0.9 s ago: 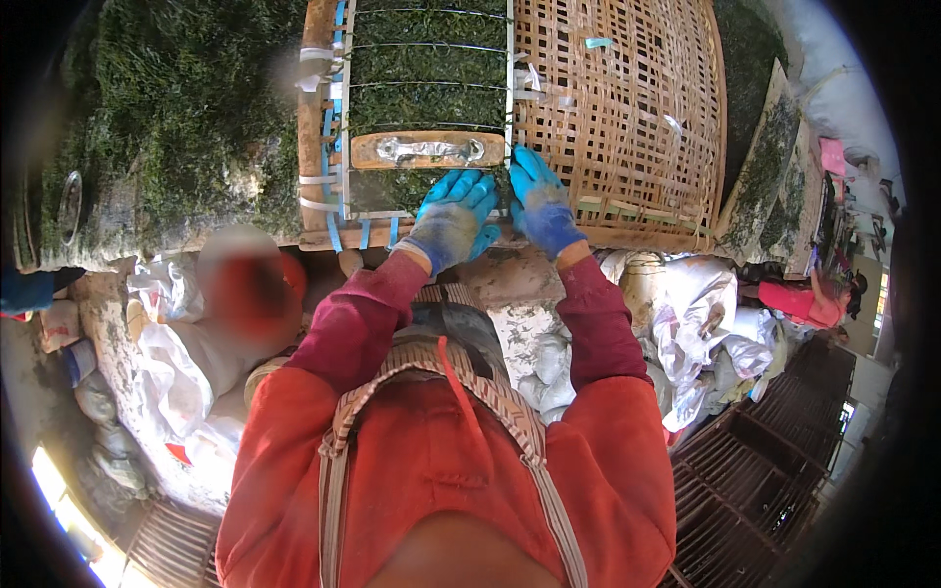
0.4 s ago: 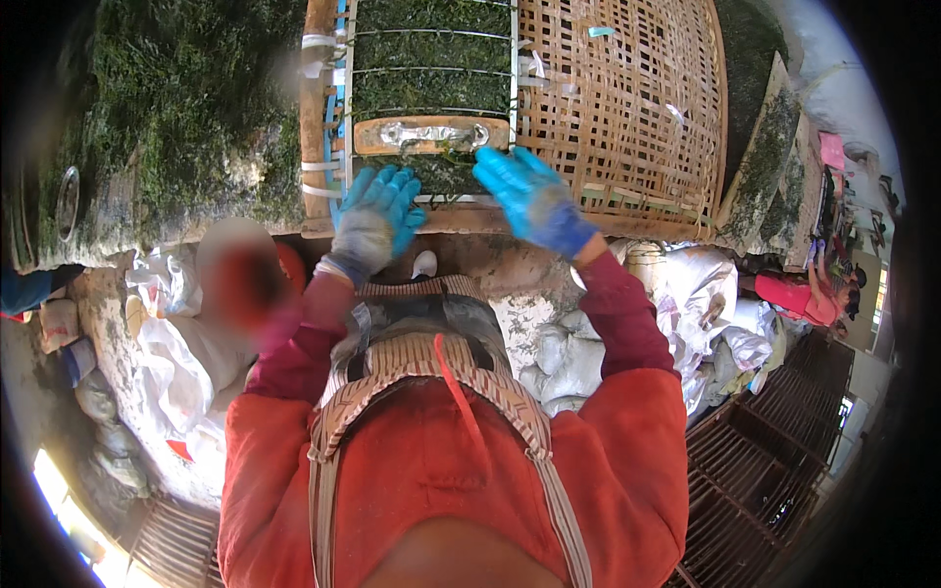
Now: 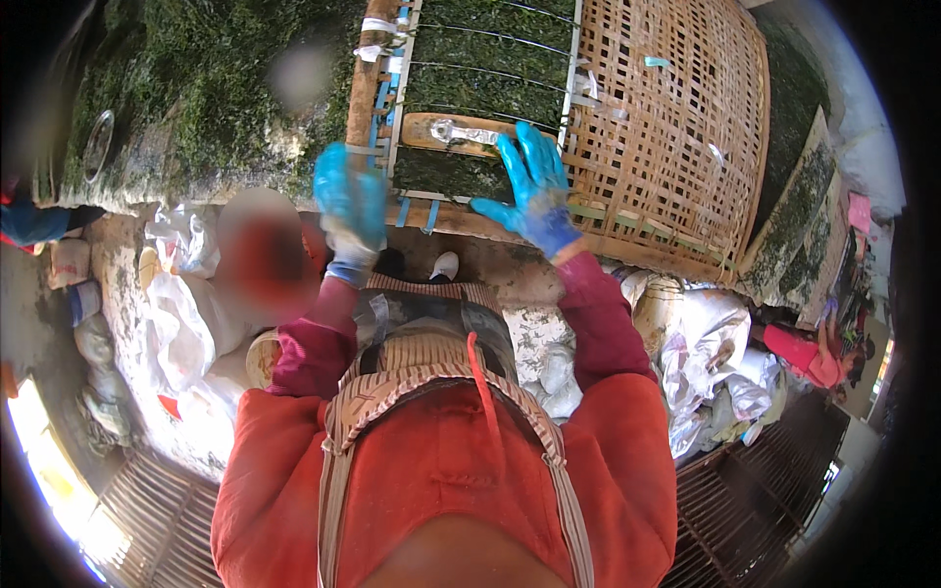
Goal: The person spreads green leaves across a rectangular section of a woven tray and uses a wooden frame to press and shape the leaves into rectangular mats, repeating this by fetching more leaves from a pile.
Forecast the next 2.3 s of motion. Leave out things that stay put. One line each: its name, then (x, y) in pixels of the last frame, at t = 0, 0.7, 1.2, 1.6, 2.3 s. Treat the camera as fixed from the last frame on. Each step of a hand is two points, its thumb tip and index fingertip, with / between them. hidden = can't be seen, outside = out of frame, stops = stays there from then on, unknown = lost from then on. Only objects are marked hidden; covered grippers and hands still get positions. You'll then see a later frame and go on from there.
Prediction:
wooden press block with metal handle: (473, 137) (481, 136) (473, 181) (456, 165) (336, 45)
left hand: (383, 182)/(368, 152) (447, 146)/(445, 115) (476, 186)/(486, 160) (465, 136)/(453, 106) (359, 75)/(365, 58)
right hand: (482, 193)/(502, 136) (509, 206)/(514, 183) (523, 144)/(534, 120) (475, 136)/(484, 106) (579, 234)/(587, 215)

